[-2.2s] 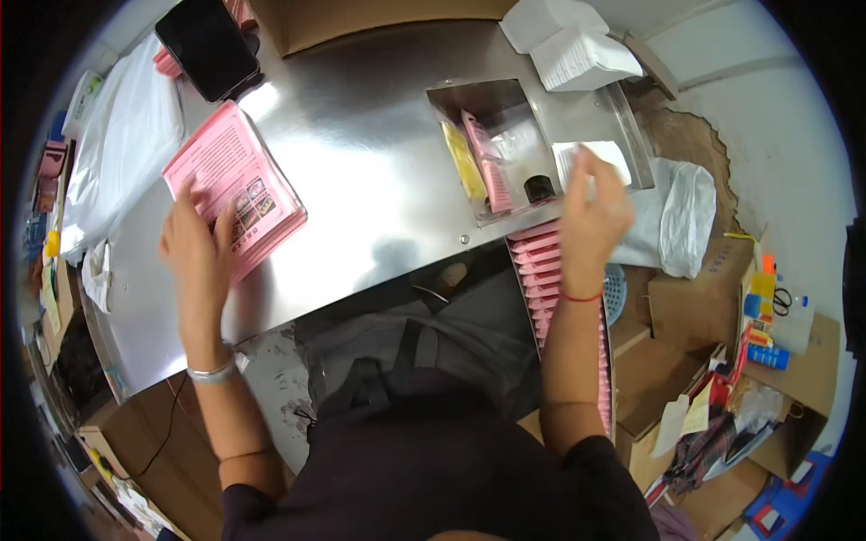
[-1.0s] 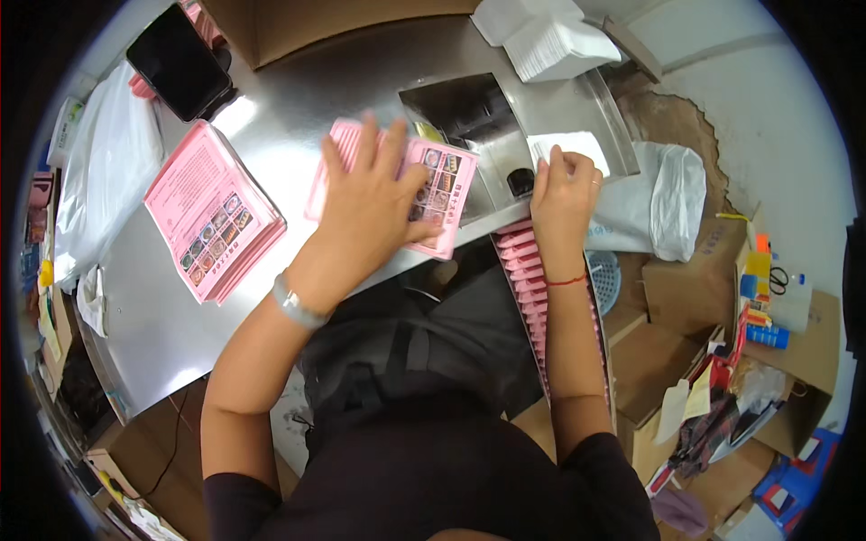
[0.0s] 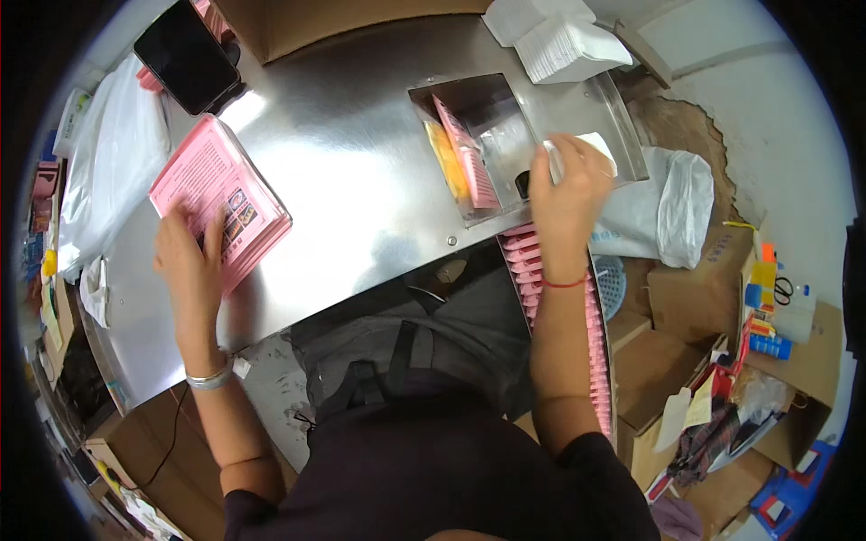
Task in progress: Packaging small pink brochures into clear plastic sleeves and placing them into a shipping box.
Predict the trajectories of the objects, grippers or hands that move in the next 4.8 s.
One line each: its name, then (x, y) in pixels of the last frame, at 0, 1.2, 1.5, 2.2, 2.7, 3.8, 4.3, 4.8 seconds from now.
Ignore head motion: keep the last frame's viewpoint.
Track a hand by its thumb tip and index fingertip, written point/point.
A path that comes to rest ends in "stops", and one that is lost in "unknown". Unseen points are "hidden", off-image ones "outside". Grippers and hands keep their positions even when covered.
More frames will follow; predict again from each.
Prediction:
pink printed sleeve: (216, 197) (402, 195) (386, 190) (420, 204) (500, 143) hidden hidden hidden
pink printed sleeve: hidden (210, 209) (210, 209) (210, 209) (216, 191) (393, 197) (408, 184) (438, 144)
stack of white napkins: (572, 51) (559, 50) (559, 84) (587, 136) stops
white folded napkin: (582, 156) (410, 194) hidden hidden hidden hidden hidden hidden
white folded napkin: hidden hidden hidden hidden (607, 124) (404, 198) hidden hidden
left hand: (222, 212)/(196, 199) (405, 260)/(412, 222) (425, 226)/(403, 165) (408, 243)/(438, 187) (243, 260)/(240, 216) (393, 247)/(396, 223) (414, 239)/(392, 191) (457, 255)/(488, 206)
right hand: (533, 158)/(548, 139) (566, 42)/(571, 42) (576, 66)/(582, 69) (440, 213)/(425, 196) (579, 131)/(586, 116) (465, 193)/(448, 169) (592, 158)/(596, 130) (443, 165)/(438, 152)

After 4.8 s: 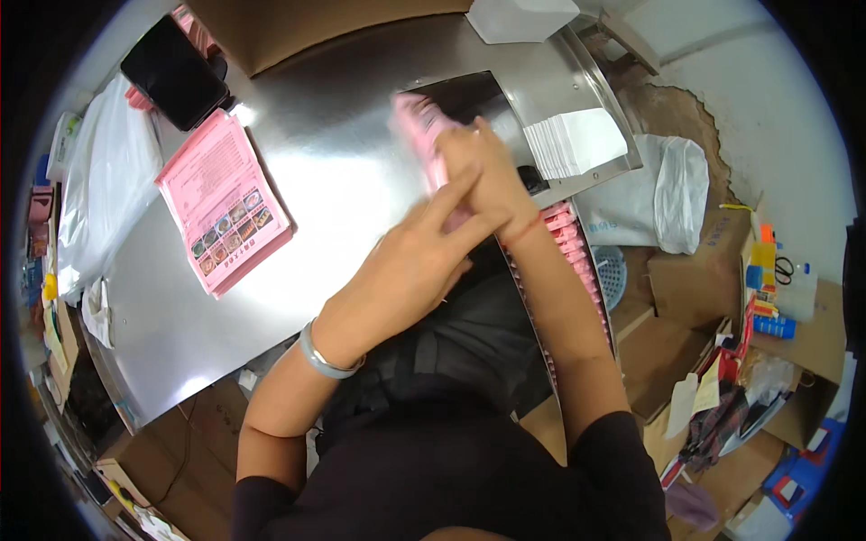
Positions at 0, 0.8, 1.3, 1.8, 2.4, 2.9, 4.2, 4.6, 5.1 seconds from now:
pink printed sleeve: (430, 146) (480, 150) hidden hidden hidden hidden hidden hidden hidden
pink printed sleeve: (221, 200) (414, 227) (383, 202) (420, 217) (453, 152) (453, 152) hidden hidden hidden
pink printed sleeve: hidden (214, 207) (214, 207) (214, 207) (211, 205) (422, 221) (427, 174) (499, 143) hidden
pink printed sleeve: hidden hidden hidden hidden hidden (208, 213) (208, 213) (204, 213) (420, 215)
white folded napkin: (594, 138) (526, 161) hidden hidden hidden hidden hidden hidden hidden
white folded napkin: hidden hidden (595, 144) (448, 217) hidden hidden hidden hidden hidden
white folded napkin: hidden hidden hidden (593, 157) (592, 153) (568, 162) hidden hidden hidden
white folded napkin: hidden hidden hidden hidden hidden hidden (583, 158) (578, 152) (522, 176)
left hand: (455, 257)/(484, 206) (398, 263)/(401, 212) (393, 231)/(374, 185) (388, 254)/(388, 203) (214, 220)/(190, 210) (421, 265)/(417, 218) (436, 249)/(476, 186) (203, 232)/(186, 224) (405, 259)/(396, 204)
right hand: (437, 167)/(431, 153) (517, 208)/(496, 183) (557, 157)/(559, 132) (476, 231)/(460, 204) (551, 158)/(561, 147) (553, 189)/(550, 155) (435, 181)/(429, 168) (543, 163)/(553, 149) (510, 213)/(497, 181)

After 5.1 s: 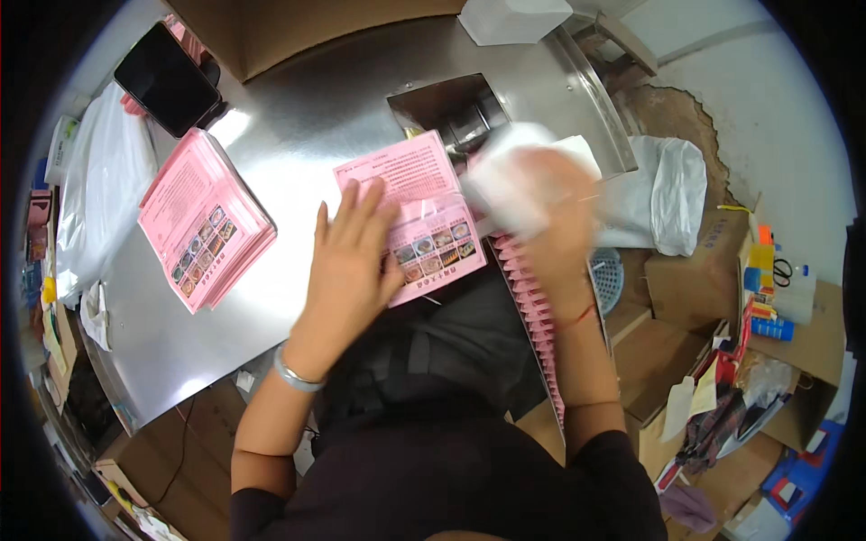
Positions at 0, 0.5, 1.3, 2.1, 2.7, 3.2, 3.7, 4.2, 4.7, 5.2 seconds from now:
pink printed sleeve: (410, 219) (374, 203) (409, 214) (494, 154) hidden hidden hidden hidden hidden hidden
pink printed sleeve: (200, 219) (200, 219) (200, 219) (207, 209) (354, 192) (387, 207) (386, 197) (423, 214) (489, 154) (489, 154)
pink printed sleeve: hidden hidden hidden hidden (202, 215) (202, 215) (202, 215) (202, 215) (200, 215) (392, 205)
stack of white napkins: (575, 157) (575, 157) (575, 157) (631, 152) hidden hidden hidden hidden hidden hidden
stack of white napkins: (514, 20) (494, 8) (560, 95) (560, 95) (564, 137) (572, 141) stops
white folded napkin: (511, 179) (381, 196) hidden hidden hidden hidden hidden hidden hidden hidden
white folded napkin: hidden hidden hidden hidden (601, 115) (394, 196) hidden hidden hidden hidden
white folded napkin: hidden hidden hidden hidden hidden (610, 138) (600, 125) (433, 217) hidden hidden
white folded napkin: hidden hidden hidden hidden hidden hidden hidden (600, 138) (600, 131) (402, 271)
left hand: (396, 263)/(386, 208) (391, 264)/(397, 226) (379, 262)/(389, 196) (239, 267)/(229, 231) (371, 234)/(341, 213) (383, 255)/(369, 220) (415, 225)/(401, 175) (400, 250)/(434, 193) (198, 240)/(177, 233) (371, 259)/(364, 213)
right hand: (501, 216)/(487, 184) (503, 4)/outside (422, 246)/(405, 227) (594, 163)/(625, 138) (585, 124)/(587, 107) (396, 221)/(376, 201) (576, 141)/(584, 116) (422, 226)/(409, 206) (562, 129)/(574, 114) (443, 262)/(414, 239)

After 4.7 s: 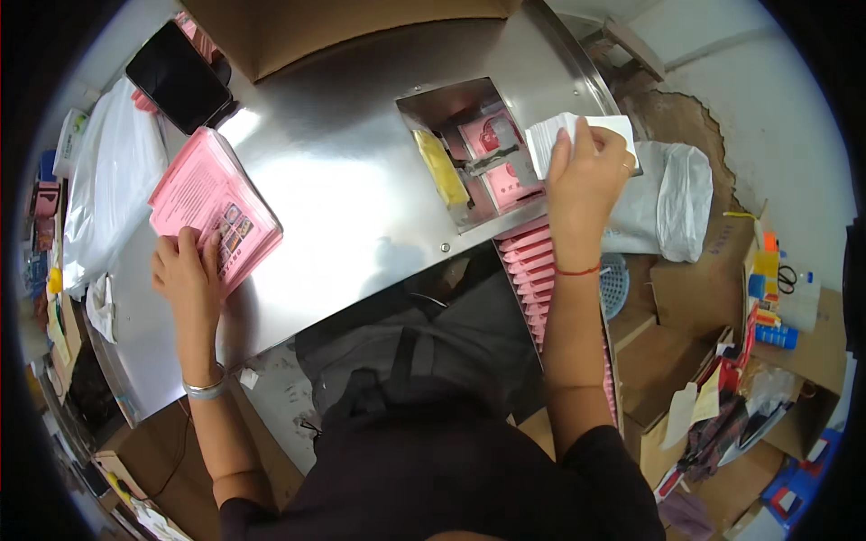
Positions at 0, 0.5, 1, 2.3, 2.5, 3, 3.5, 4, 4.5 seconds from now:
pink printed sleeve: (212, 210) (403, 206) (380, 200) (502, 164) (502, 164) hidden hidden hidden hidden
pink printed sleeve: hidden (212, 215) (212, 215) (354, 185) (413, 218) (403, 214) (371, 208) (390, 202) (415, 213)
white folded napkin: (605, 139) (413, 269) hidden hidden hidden hidden hidden hidden hidden
white folded napkin: hidden hidden hidden (593, 147) (594, 141) (415, 222) hidden hidden hidden
white folded napkin: hidden hidden hidden hidden hidden (599, 157) (592, 148) (592, 149) (434, 201)
left hand: (209, 234)/(189, 227) (381, 259)/(375, 214) (417, 230)/(390, 179) (321, 222)/(307, 208) (423, 252)/(409, 225) (373, 255)/(372, 218) (406, 240)/(388, 179) (386, 237)/(364, 201) (405, 250)/(440, 198)
right hand: (569, 137)/(581, 122) (451, 263)/(424, 239) (566, 151)/(576, 133) (563, 156)/(574, 138) (572, 165)/(578, 141) (418, 244)/(395, 220) (560, 160)/(568, 141) (568, 167)/(572, 142) (423, 225)/(414, 210)

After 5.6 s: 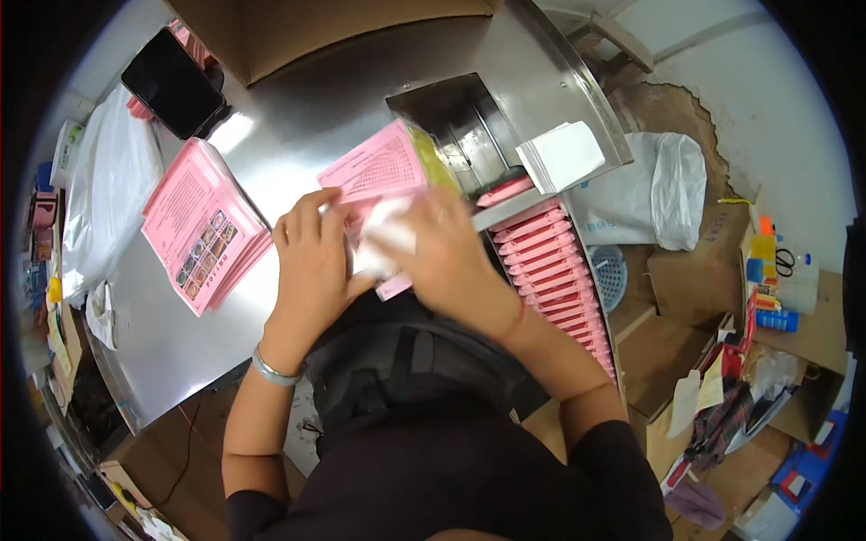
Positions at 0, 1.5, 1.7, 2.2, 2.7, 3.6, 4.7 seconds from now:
pink printed sleeve: (386, 203) (483, 149) (483, 149) (483, 149) hidden hidden hidden
pink printed sleeve: (200, 225) (195, 226) (291, 190) (383, 202) (377, 181) (461, 139) hidden
white folded napkin: hidden (564, 142) (565, 142) (387, 202) hidden hidden hidden
left hand: (360, 254)/(346, 217) (193, 248)/(174, 243) (306, 224)/(283, 202) (365, 252)/(350, 208) (411, 213)/(379, 170) (376, 240)/(364, 217) (439, 286)/(464, 251)
right hand: (397, 241)/(376, 218) (529, 159)/(537, 145) (540, 166)/(545, 144) (393, 222)/(374, 194) (527, 160)/(534, 143) (434, 175)/(448, 177) (503, 319)/(517, 315)

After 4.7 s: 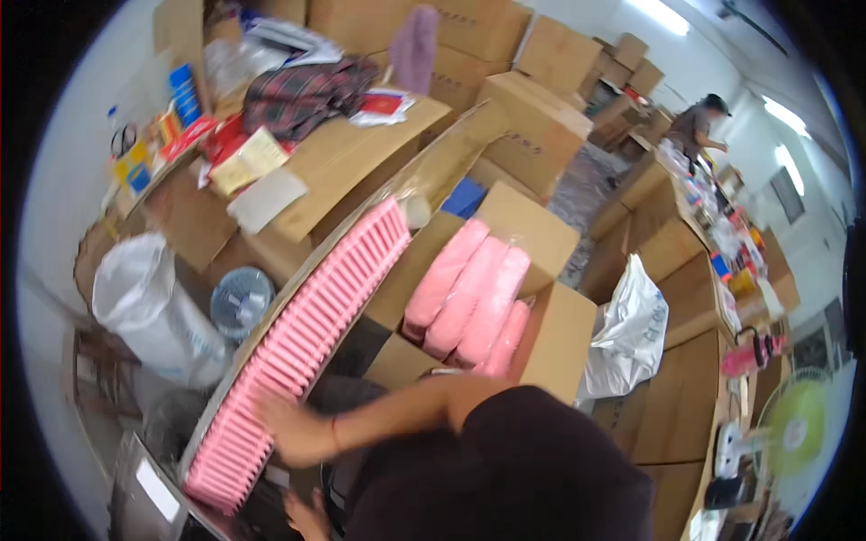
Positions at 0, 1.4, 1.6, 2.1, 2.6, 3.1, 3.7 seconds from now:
long stack of white napkins: hidden hidden hidden hidden (149, 461) (152, 456) (142, 434)

